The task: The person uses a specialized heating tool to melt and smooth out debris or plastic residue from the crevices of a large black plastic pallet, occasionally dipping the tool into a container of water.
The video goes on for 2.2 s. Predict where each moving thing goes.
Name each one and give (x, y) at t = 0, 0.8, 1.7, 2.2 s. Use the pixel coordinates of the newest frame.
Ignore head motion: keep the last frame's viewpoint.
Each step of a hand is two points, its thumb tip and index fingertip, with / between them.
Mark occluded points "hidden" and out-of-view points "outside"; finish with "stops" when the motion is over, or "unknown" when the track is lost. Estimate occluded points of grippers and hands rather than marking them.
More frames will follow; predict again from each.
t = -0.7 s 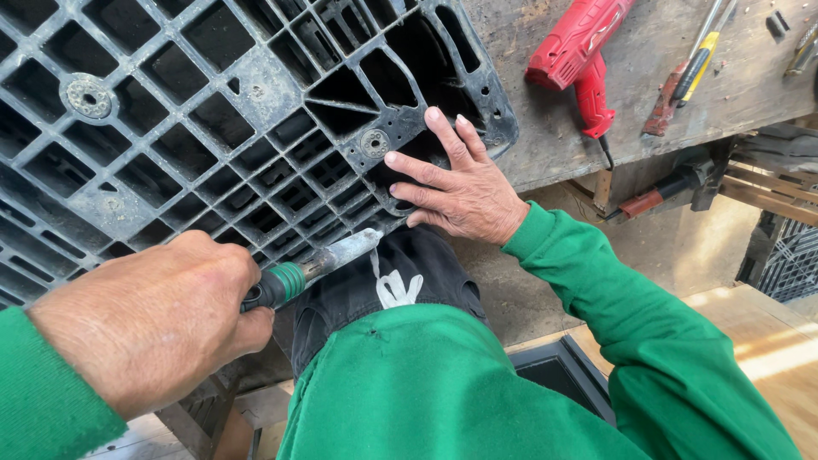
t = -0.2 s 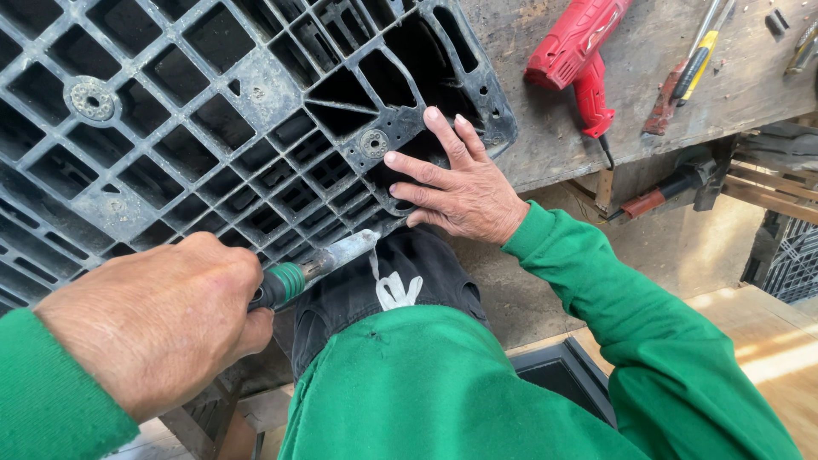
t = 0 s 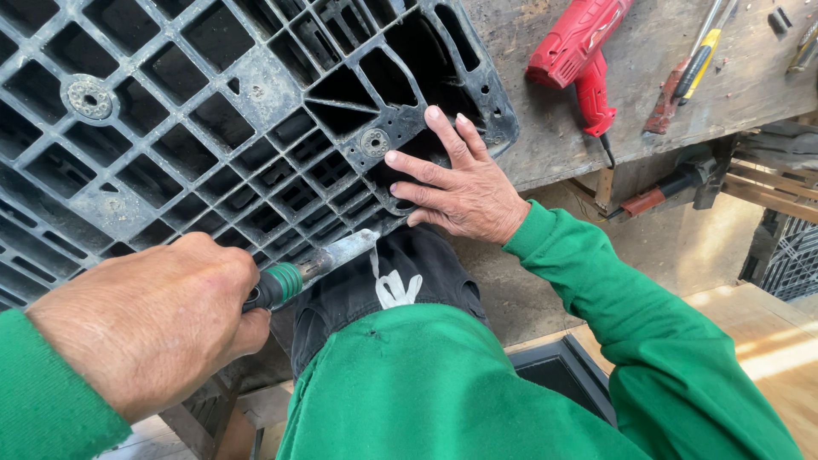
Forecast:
left hand: (260, 329)/(198, 344) (240, 320)/(188, 331) (256, 335)/(203, 346) (242, 335)/(197, 328)

